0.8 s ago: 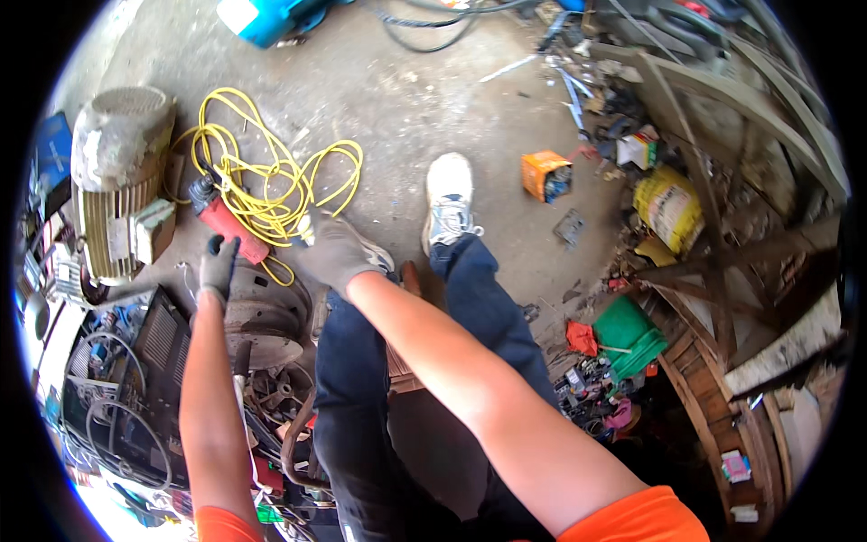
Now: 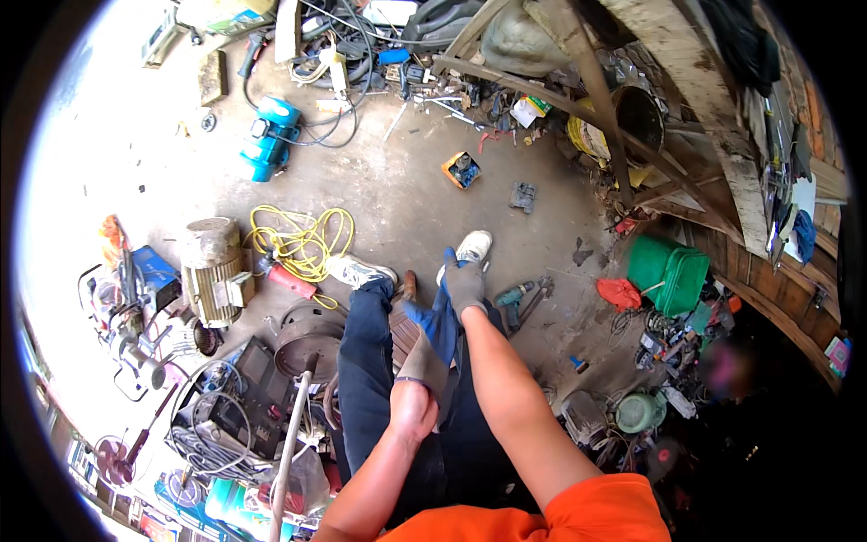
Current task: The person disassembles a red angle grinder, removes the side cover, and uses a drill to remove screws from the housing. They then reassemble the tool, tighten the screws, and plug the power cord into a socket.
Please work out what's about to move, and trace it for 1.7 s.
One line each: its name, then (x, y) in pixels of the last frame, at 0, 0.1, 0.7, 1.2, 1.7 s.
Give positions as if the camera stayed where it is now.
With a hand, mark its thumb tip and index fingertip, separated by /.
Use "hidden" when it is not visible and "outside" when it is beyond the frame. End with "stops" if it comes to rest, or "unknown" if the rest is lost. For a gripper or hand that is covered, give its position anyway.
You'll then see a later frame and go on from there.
blue and grey work glove: (429, 344) (437, 346) (493, 251) (627, 183) (467, 93)
blue and grey work glove: (463, 283) (471, 273) (556, 364) (657, 311) (587, 206)
left hand: (417, 348)/(432, 333) (429, 354)/(447, 337) (515, 250)/(528, 226) (646, 194)/(632, 190) (494, 86)/(500, 71)
right hand: (447, 251)/(457, 272) (451, 240)/(464, 259) (571, 309)/(497, 295) (747, 267)/(725, 187) (687, 357)/(684, 261)

